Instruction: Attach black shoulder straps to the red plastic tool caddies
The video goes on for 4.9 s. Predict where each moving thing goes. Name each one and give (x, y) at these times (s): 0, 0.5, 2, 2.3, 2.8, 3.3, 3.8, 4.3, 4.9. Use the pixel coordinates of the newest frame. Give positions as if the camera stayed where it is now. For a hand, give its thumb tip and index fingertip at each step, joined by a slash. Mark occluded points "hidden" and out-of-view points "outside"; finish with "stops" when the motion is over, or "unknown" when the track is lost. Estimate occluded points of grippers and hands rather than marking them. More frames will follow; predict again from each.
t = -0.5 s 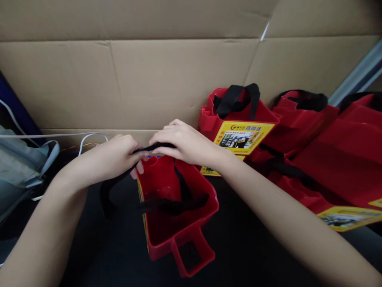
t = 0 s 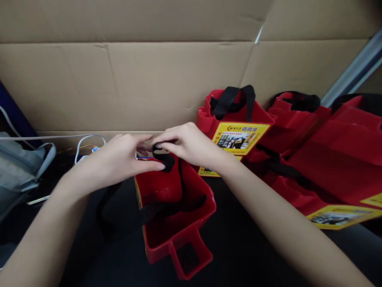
black shoulder strap: (107, 211) (76, 184) (153, 207) (153, 208) (153, 206) (154, 210) (154, 208) (156, 203) (167, 200)
left hand: (159, 165)/(163, 147) (114, 153)/(111, 158) (169, 162)/(166, 168) (168, 162)/(165, 167) (170, 159)/(169, 150) (166, 162)/(175, 153) (155, 160)/(162, 158) (152, 160)/(154, 164) (158, 163)/(160, 167)
right hand: (163, 142)/(151, 142) (193, 124)/(183, 121) (184, 167)/(172, 162) (181, 166)/(170, 162) (192, 159)/(189, 160) (201, 165)/(199, 165) (201, 161)/(199, 157) (198, 165)/(196, 160) (188, 162)/(187, 164)

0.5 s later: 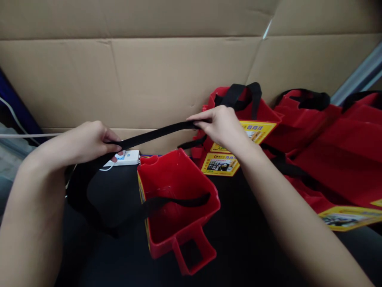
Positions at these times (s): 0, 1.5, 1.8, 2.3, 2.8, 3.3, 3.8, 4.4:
black shoulder strap: (81, 179) (156, 204) (156, 205) (156, 203) (157, 206) (157, 205) (159, 200) (170, 197)
left hand: (118, 150)/(115, 155) (172, 159)/(169, 166) (171, 159)/(168, 164) (173, 157)/(172, 148) (169, 159)/(178, 150) (158, 157)/(165, 156) (156, 158)/(157, 161) (161, 161)/(163, 164)
right hand: (197, 122)/(187, 118) (187, 165)/(175, 159) (184, 164)/(173, 160) (196, 157)/(192, 158) (204, 163)/(203, 163) (204, 159)/(203, 155) (202, 163)/(199, 158) (191, 160)/(190, 162)

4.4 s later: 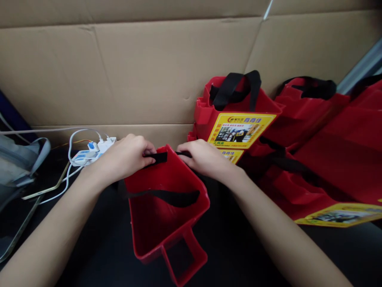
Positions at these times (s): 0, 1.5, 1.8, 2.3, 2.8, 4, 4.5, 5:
red plastic tool caddy: (167, 207) (131, 210) (120, 204) (141, 220) hidden (95, 225) (89, 225) (100, 226)
black shoulder strap: (161, 195) (182, 167) (176, 171) (161, 172) (167, 173) (180, 187) (176, 185) (168, 175)
left hand: (152, 158)/(154, 161) (152, 162)/(167, 170) (152, 162)/(160, 168) (140, 162)/(144, 162) unknown
right hand: (184, 156)/(183, 158) (192, 149)/(188, 149) (179, 169)/(170, 149) (176, 202)/(162, 177) (194, 189)/(190, 190) (251, 195)/(254, 201) (202, 205)/(191, 196) unknown

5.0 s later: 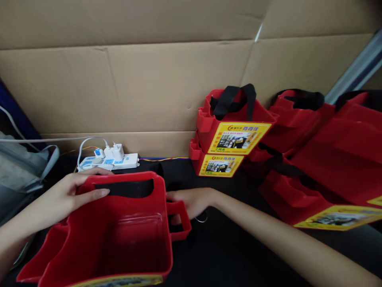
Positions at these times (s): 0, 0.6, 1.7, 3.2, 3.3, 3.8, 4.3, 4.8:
red plastic tool caddy: (110, 231) (157, 240) (163, 234) stops
black shoulder strap: (173, 181) (164, 170) (160, 171) (160, 169) (161, 169) (157, 167) (161, 168) (163, 168)
left hand: (108, 186)/(116, 174) (137, 183)/(144, 180) (141, 146)/(139, 146) (149, 136)/(157, 133) (148, 137)/(156, 133) (136, 126)/(140, 131) (159, 151)/(159, 150) (151, 141)/(157, 140)

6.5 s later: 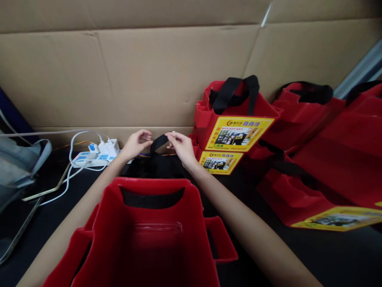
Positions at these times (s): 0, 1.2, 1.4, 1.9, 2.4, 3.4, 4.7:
black shoulder strap: (156, 161) (154, 162) (154, 164) (164, 155) (156, 160) (157, 160) (159, 163)
left hand: (153, 144)/(154, 138) (162, 136)/(163, 135) (157, 133)/(157, 132) unknown
right hand: (169, 134)/(165, 135) (162, 137)/(155, 147) (157, 145)/(159, 151) (165, 136)/(163, 143) (177, 129)/(163, 141) (155, 145)/(159, 153) (161, 140)/(160, 139)

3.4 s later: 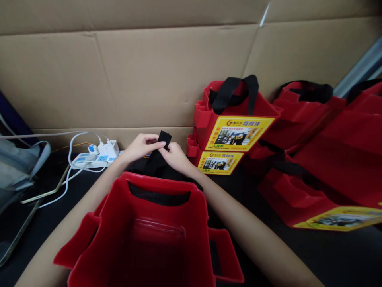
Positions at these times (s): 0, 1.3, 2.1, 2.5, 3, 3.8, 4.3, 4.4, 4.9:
left hand: (163, 142)/(163, 142) (163, 145)/(168, 146) (163, 148)/(162, 140) (162, 154)/(163, 148) (159, 155)/(160, 147) (153, 146)/(158, 137) (154, 145)/(162, 136) stops
right hand: (155, 145)/(158, 153) (160, 140)/(160, 139) (166, 136)/(169, 138) (169, 132)/(173, 135) (179, 118)/(182, 117) (162, 142)/(165, 148) (166, 141)/(171, 145) (166, 140)/(171, 145) (168, 138)/(166, 143)

